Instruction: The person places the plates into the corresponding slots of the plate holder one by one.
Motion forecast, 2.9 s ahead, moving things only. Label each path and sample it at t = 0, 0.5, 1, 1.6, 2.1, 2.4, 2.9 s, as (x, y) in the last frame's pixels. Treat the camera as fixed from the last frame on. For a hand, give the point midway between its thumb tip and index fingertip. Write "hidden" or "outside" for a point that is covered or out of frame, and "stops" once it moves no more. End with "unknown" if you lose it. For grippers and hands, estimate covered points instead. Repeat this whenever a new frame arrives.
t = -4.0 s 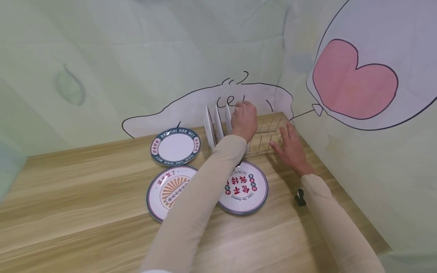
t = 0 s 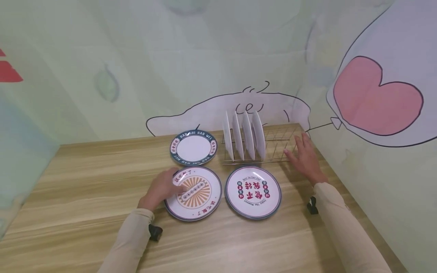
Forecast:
white plate with orange sunburst: (193, 193) (193, 193) (189, 192) (185, 189) (194, 182) (199, 174) (199, 151)
left hand: (175, 178) (174, 177) (166, 172) (166, 165) (175, 157) (179, 148) (179, 123)

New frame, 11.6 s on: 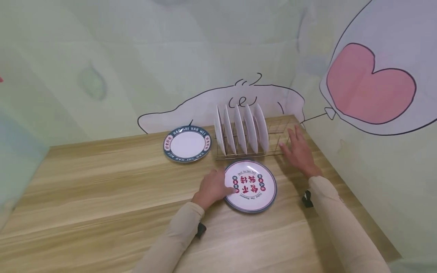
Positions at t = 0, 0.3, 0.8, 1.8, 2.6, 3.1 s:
white plate with large red characters: (249, 186) (249, 186) (249, 186) (241, 186) (242, 172) (258, 144)
left hand: (222, 180) (223, 181) (223, 178) (214, 165) (226, 145) (241, 115)

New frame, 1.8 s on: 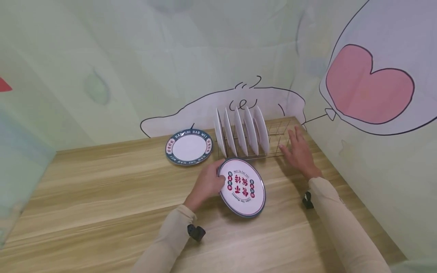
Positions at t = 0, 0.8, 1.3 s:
white plate with large red characters: (242, 187) (243, 173) (257, 146)
left hand: (215, 167) (226, 148) (240, 118)

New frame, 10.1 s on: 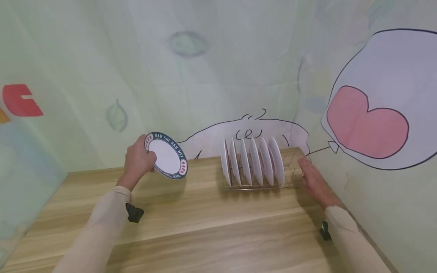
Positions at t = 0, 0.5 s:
white plate with teal lettered rim: (166, 155) (201, 133)
left hand: (144, 147) (178, 116)

